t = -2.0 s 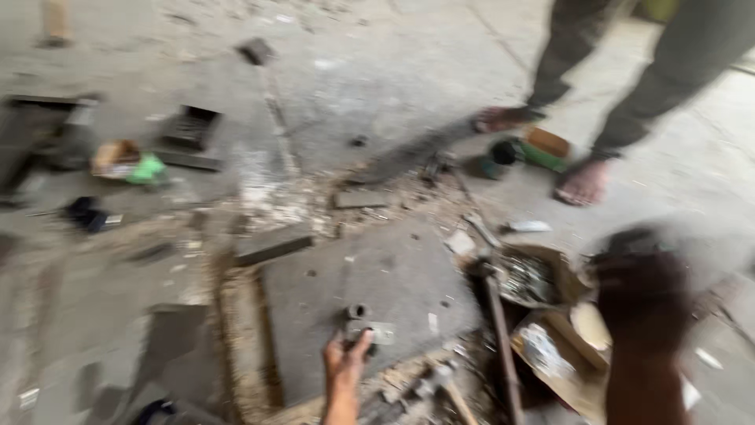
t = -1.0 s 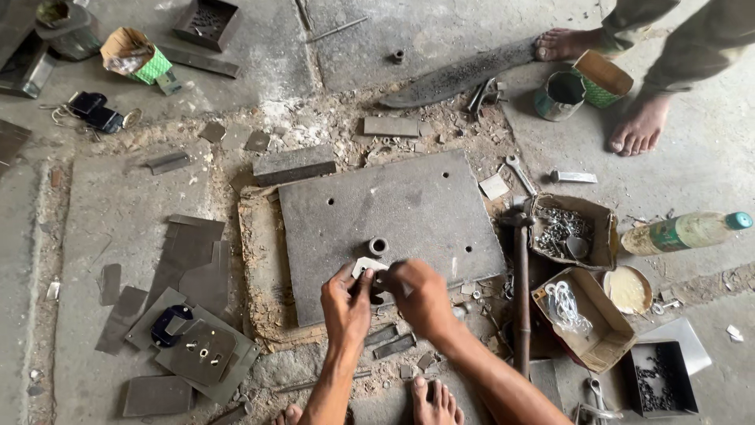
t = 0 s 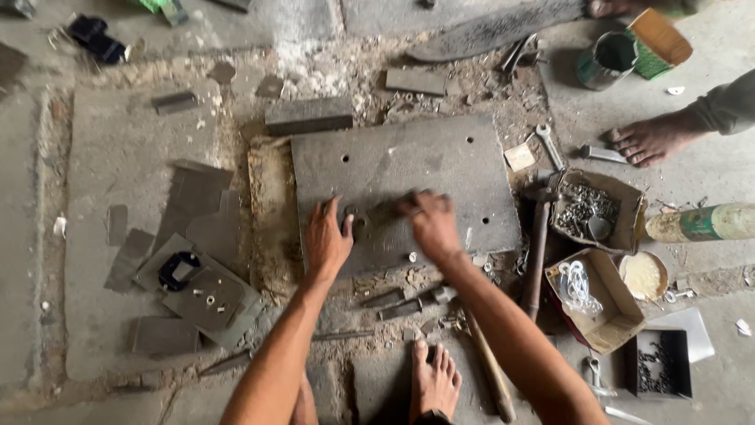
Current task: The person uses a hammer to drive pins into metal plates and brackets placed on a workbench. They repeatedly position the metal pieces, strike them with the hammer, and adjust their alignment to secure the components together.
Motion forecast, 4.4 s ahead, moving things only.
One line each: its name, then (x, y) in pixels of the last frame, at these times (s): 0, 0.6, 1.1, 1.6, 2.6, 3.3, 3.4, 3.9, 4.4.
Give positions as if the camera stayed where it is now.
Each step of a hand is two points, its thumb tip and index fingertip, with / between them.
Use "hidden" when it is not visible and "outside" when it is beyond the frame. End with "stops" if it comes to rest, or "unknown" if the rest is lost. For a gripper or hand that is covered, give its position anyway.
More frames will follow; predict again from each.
small three-hole metal strip: (352, 222) (361, 206) (363, 205) (363, 209) (362, 204) (361, 204) (364, 206) (361, 208) (343, 204)
short metal tube socket: (415, 201) (494, 195) stops
ball-peen hammer with light wooden handle: (481, 342) (465, 307) (367, 213) (365, 207) (378, 210) (372, 211) (368, 208) (376, 217) (419, 232)
left hand: (355, 220)/(339, 198) (370, 227)/(346, 184) (375, 226)/(349, 182) (376, 228)/(349, 184) (376, 228)/(350, 185) (376, 226)/(350, 182) (376, 226)/(350, 182) (374, 227)/(349, 184) (350, 233)/(350, 214)
right hand: (421, 214)/(405, 201) (469, 355)/(478, 328) (409, 251)/(415, 232) (410, 249)/(415, 226) (416, 255)/(425, 232) (406, 247)/(412, 228) (405, 246)/(412, 225) (405, 255)/(412, 232) (438, 274)/(452, 250)

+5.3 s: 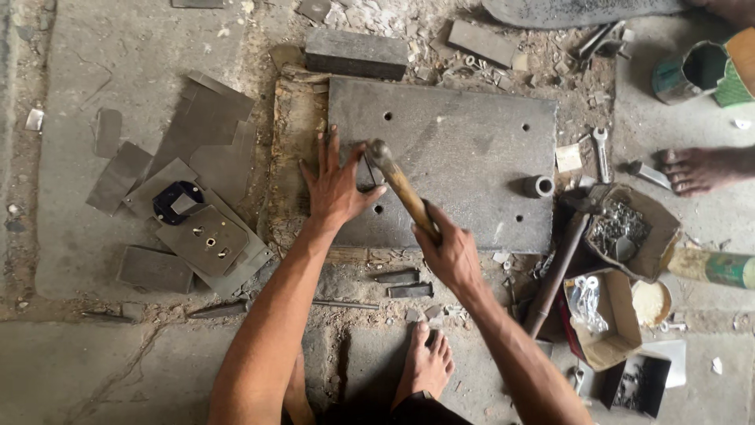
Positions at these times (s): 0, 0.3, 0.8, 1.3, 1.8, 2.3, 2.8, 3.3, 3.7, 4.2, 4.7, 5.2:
small three-hole metal strip: (374, 169) (375, 166) (348, 185) (322, 202) (384, 259) (426, 274) (444, 274) (428, 241) (398, 232) stops
ball-peen hammer with light wooden handle: (402, 189) (412, 195) (467, 224) (490, 241) stops
long base plate with black block: (197, 226) (197, 226) (197, 226) (197, 226) (197, 226) (206, 232) (327, 213) (399, 206) stops
slotted octagonal plate with bent tab: (210, 241) (210, 241) (210, 241) (210, 241) (210, 241) (217, 242) (326, 228) (397, 228) stops
left hand: (387, 196)/(365, 145) (386, 198)/(364, 146) (363, 198)/(371, 184) (325, 206)/(314, 202) (364, 257)/(356, 245) (187, 224)/(156, 195) (300, 201)/(297, 164) (387, 214)/(378, 207) (385, 232)/(374, 223) (377, 232)/(362, 222) (381, 235)/(353, 201) (381, 230)/(353, 202)
right hand: (422, 227)/(430, 205) (426, 231)/(436, 211) (479, 262)/(489, 245) (431, 264)/(431, 248) (388, 258)/(385, 254) (435, 271)/(430, 261) (458, 270)/(454, 262) (442, 242)/(441, 233) (410, 225)/(411, 218) (425, 211)/(434, 202) (418, 213)/(433, 200) (420, 227)/(433, 208)

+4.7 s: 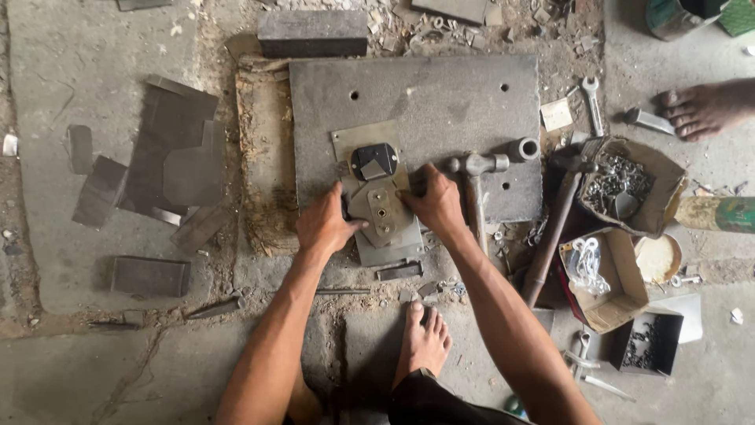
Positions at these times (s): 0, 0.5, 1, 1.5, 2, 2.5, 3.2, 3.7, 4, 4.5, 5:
small three-hole metal strip: (381, 213) (381, 214) (383, 213) (382, 211) (381, 211) (380, 212) (326, 230) (334, 225) (362, 217) (501, 148) (501, 148)
slotted octagonal plate with bent tab: (381, 210) (380, 212) (382, 211) (381, 210) (381, 210) (380, 213) (320, 232) (330, 227) (356, 217) (293, 192) (295, 189)
left hand: (366, 220)/(335, 187) (366, 215)/(335, 188) (369, 222)/(341, 188) (368, 217)/(341, 189) (368, 213)/(344, 182) (374, 253)/(347, 182) (311, 254)/(288, 208) (316, 241)/(296, 207) (343, 234)/(331, 207) (279, 196)/(277, 197) (275, 196)/(268, 200)
right hand: (402, 194)/(417, 178) (406, 208)/(418, 186) (406, 199)/(418, 185) (408, 198)/(420, 185) (410, 204)/(419, 192) (409, 235)/(412, 219) (363, 250)/(360, 237) (371, 245)/(373, 234) (362, 241)/(377, 224) (496, 222)/(513, 209) (388, 86)/(392, 35)

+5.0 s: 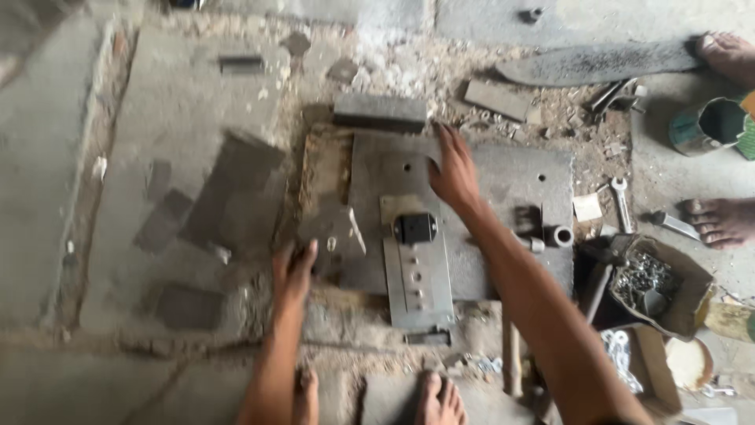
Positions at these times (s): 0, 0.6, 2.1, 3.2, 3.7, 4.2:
ball-peen hammer with light wooden handle: (513, 331) hidden (554, 187) (515, 180) (515, 185) (541, 224)
slotted octagonal plate with bent tab: (332, 241) (310, 246) (448, 170) (441, 171) (444, 172) (461, 173)
rectangular steel block: (380, 113) (381, 120) (481, 170) stops
left hand: (311, 245)/(303, 248) (292, 245)/(289, 236) (437, 171)/(434, 167) (430, 167)/(427, 168) (432, 168)/(427, 173) (451, 185)/(444, 195)
right hand: (430, 162)/(439, 123) (410, 137)/(419, 107) (545, 233)/(562, 204) (519, 215)/(527, 185) (519, 220)/(527, 191) (540, 263)/(559, 232)

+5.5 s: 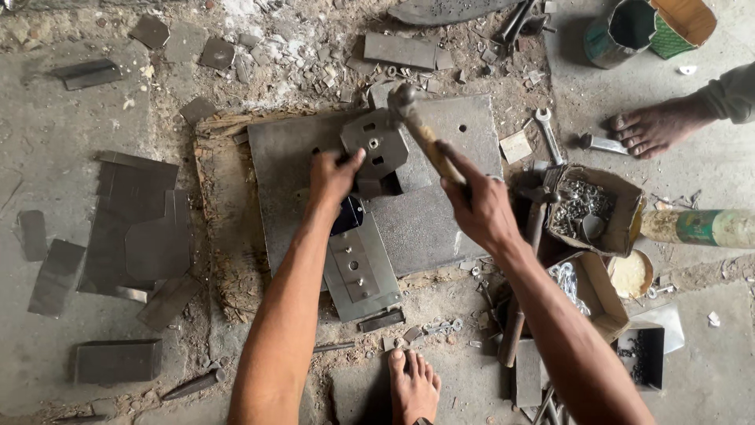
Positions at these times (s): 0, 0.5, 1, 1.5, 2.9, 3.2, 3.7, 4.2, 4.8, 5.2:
ball-peen hammer with light wooden handle: (428, 142) (453, 206) (442, 242) (473, 269) stops
slotted octagonal plate with bent tab: (374, 143) (370, 137) (373, 249) (360, 262) (360, 263) (360, 263) (362, 265) (365, 264) (360, 263) (357, 262)
left hand: (362, 155)/(359, 159) (355, 142)/(335, 139) (370, 234)/(361, 220) (332, 273)/(323, 261) (345, 278)/(329, 265) (350, 283)/(315, 261) (349, 282)/(318, 262) (352, 282)/(320, 262) (347, 278)/(318, 260) (333, 267)/(311, 259)
right hand: (453, 180)/(456, 144) (463, 246)/(472, 216) (417, 243)/(423, 208) (385, 272)/(387, 263) (378, 251)/(383, 252) (379, 250)/(384, 249) (378, 254)/(382, 248) (380, 250)/(385, 247) (377, 254)/(385, 247) (379, 262)/(384, 242)

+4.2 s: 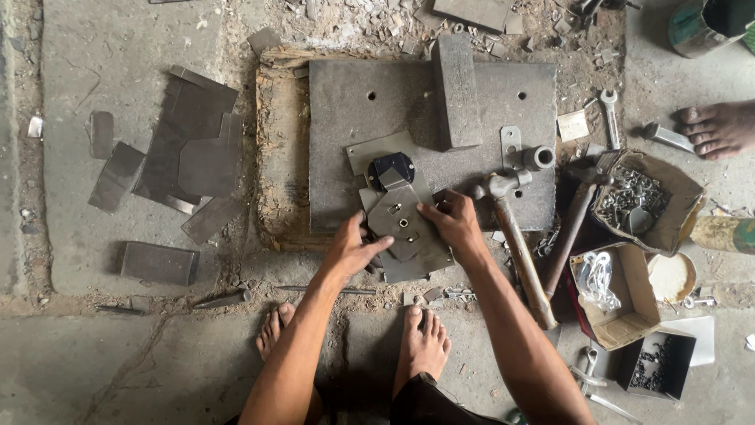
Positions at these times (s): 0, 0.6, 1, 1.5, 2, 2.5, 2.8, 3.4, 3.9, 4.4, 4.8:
slotted octagonal plate with bent tab: (402, 221) (398, 220) (395, 218) (393, 218) (392, 215) (394, 217) (394, 216) (393, 217) (390, 218) (440, 185) (457, 156)
left hand: (388, 235)/(357, 213) (383, 231)/(356, 211) (372, 218)/(350, 209) (375, 219)/(350, 208) (372, 214)/(347, 204) (375, 219)/(350, 207) (376, 220)/(351, 207) (372, 217)/(348, 211) (361, 214)/(349, 220) (425, 174)/(416, 175) (441, 150)/(436, 159)
right hand: (421, 209)/(425, 208) (418, 212)/(425, 207) (417, 221)/(425, 203) (415, 221)/(419, 207) (415, 219)/(417, 204) (416, 219)/(419, 205) (414, 218)/(419, 205) (414, 221)/(419, 207) (411, 191)/(420, 183) (494, 217)/(510, 207) (527, 258)/(540, 239)

